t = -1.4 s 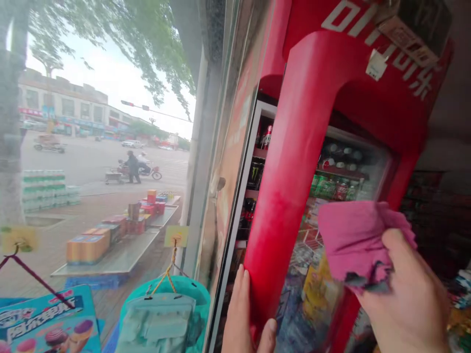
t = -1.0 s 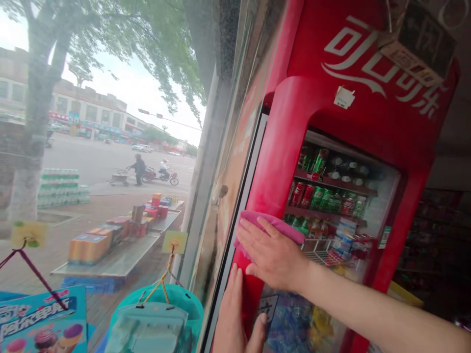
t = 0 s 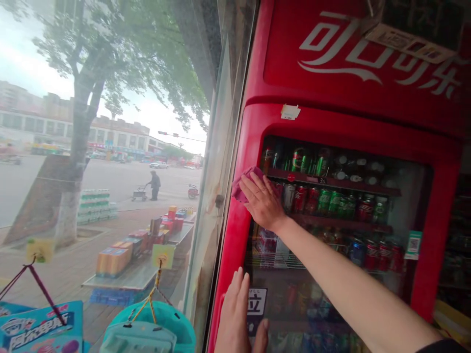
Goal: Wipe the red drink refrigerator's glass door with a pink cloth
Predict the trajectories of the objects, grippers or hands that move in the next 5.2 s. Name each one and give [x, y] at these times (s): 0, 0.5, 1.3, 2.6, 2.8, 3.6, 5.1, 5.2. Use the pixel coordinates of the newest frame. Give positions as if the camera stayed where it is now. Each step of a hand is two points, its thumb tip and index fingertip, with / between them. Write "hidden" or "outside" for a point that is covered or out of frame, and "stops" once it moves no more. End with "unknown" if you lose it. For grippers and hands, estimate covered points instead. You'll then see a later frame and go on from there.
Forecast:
pink cloth: [247, 184] [264, 238] [273, 233] [334, 156] [353, 158] [367, 159] [421, 178] [418, 184]
red-framed glass refrigerator door: [327, 275] [322, 263] stops
left hand: [253, 317]/[246, 279] [265, 310]/[259, 272] [279, 256]/[279, 227] [321, 178]/[310, 157] [327, 179]/[316, 158] [354, 182]/[346, 160] [405, 199]/[391, 177] [405, 203]/[395, 181]
right hand: [245, 202]/[237, 184] [258, 259]/[248, 244] [258, 252]/[247, 239] [321, 168]/[326, 149] [344, 169]/[352, 152] [354, 171]/[362, 153] [405, 187]/[422, 173] [404, 194]/[420, 180]

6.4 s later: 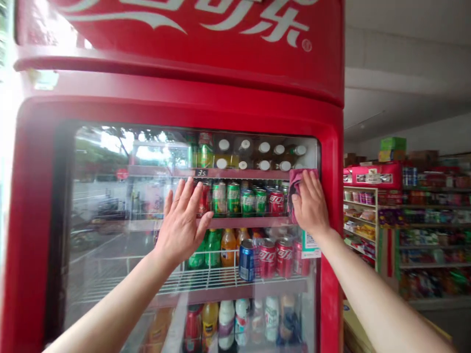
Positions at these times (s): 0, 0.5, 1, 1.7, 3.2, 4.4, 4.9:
pink cloth: [300, 187] [188, 179] [205, 189] [108, 205] [181, 218] [256, 210] [249, 210]
right hand: [291, 195]/[297, 174] [175, 201]/[176, 172] [190, 208]/[196, 182] [93, 241]/[77, 214] [164, 227]/[183, 208] [234, 221]/[254, 203] [235, 232]/[239, 206]

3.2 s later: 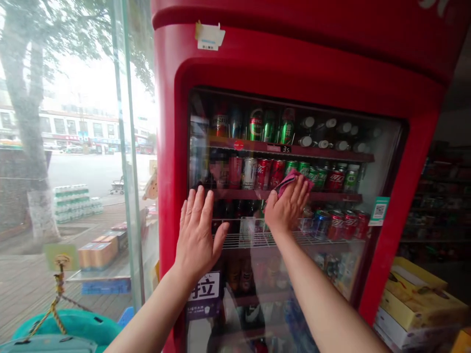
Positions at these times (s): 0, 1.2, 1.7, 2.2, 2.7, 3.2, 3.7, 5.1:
pink cloth: [291, 184] [346, 182] [334, 182] [365, 175] [386, 169] [375, 208] [382, 184] [279, 203]
left hand: [224, 223]/[212, 192] [305, 212]/[300, 184] [329, 209]/[326, 182] [356, 210]/[355, 184] [361, 213]/[360, 188] [363, 219]/[361, 193] [368, 215]/[368, 188] [327, 213]/[319, 186]
right hand: [271, 192]/[293, 176] [322, 191]/[344, 176] [321, 200]/[328, 178] [351, 186]/[361, 168] [366, 181]/[385, 163] [358, 218]/[375, 202] [362, 192]/[382, 175] [286, 221]/[271, 208]

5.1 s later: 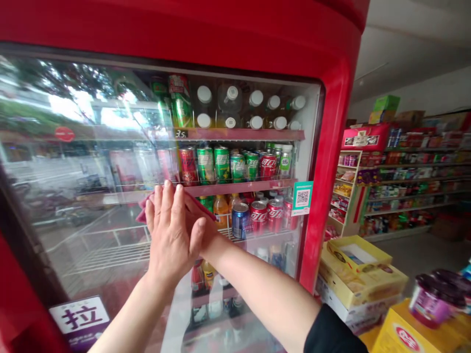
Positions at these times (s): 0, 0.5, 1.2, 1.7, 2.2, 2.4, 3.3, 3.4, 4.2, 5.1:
pink cloth: [180, 205] [260, 186] [90, 208] [182, 187] [66, 216] [74, 253] [62, 252] [77, 262] [110, 258] [135, 252]
left hand: [204, 219]/[181, 186] [151, 229]/[121, 201] [73, 245]/[25, 211] [25, 263]/outside outside outside outside outside [15, 289]/outside unknown
right hand: [184, 228]/[167, 213] [238, 197]/[260, 178] [63, 244]/[21, 225] [166, 204]/[179, 180] [57, 248]/[33, 222] [51, 291]/[14, 286] [37, 289]/outside [57, 299]/[13, 294] [101, 287]/[61, 283] [119, 284]/[97, 274]

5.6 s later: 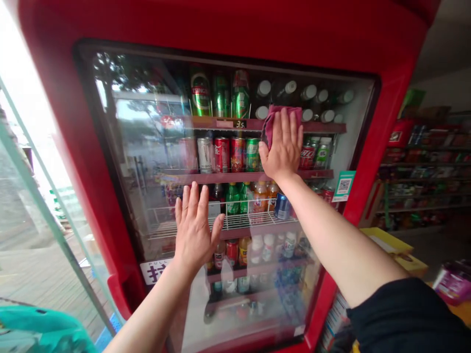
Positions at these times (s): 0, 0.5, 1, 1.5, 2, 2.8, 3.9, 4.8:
pink cloth: [280, 123] [259, 203] [333, 121] [292, 171] [358, 121] [362, 102] [321, 88] [192, 92]
right hand: [258, 146]/[271, 117] [256, 222]/[245, 210] [310, 137]/[330, 115] [285, 191]/[281, 171] [334, 127]/[362, 107] [341, 111]/[364, 92] [299, 89]/[326, 75] [193, 123]/[182, 92]

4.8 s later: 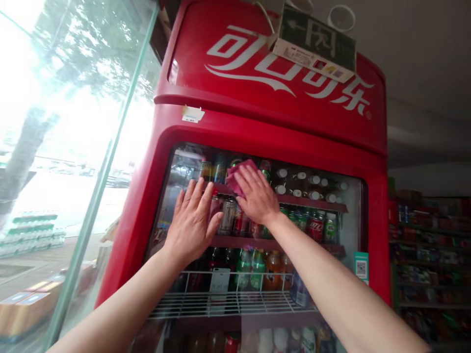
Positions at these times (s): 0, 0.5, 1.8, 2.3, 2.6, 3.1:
pink cloth: [241, 176] [209, 159] [188, 214] [201, 241] [289, 234] [238, 254]
left hand: [220, 212]/[212, 183] [178, 212]/[168, 177] [158, 273]/[145, 234] [191, 279]/[179, 244] [225, 285]/[213, 251] [254, 289]/[239, 257]
right hand: [236, 195]/[234, 174] [196, 175]/[201, 153] [173, 234]/[181, 209] [189, 268]/[191, 239] [269, 246]/[285, 227] [237, 288]/[226, 265]

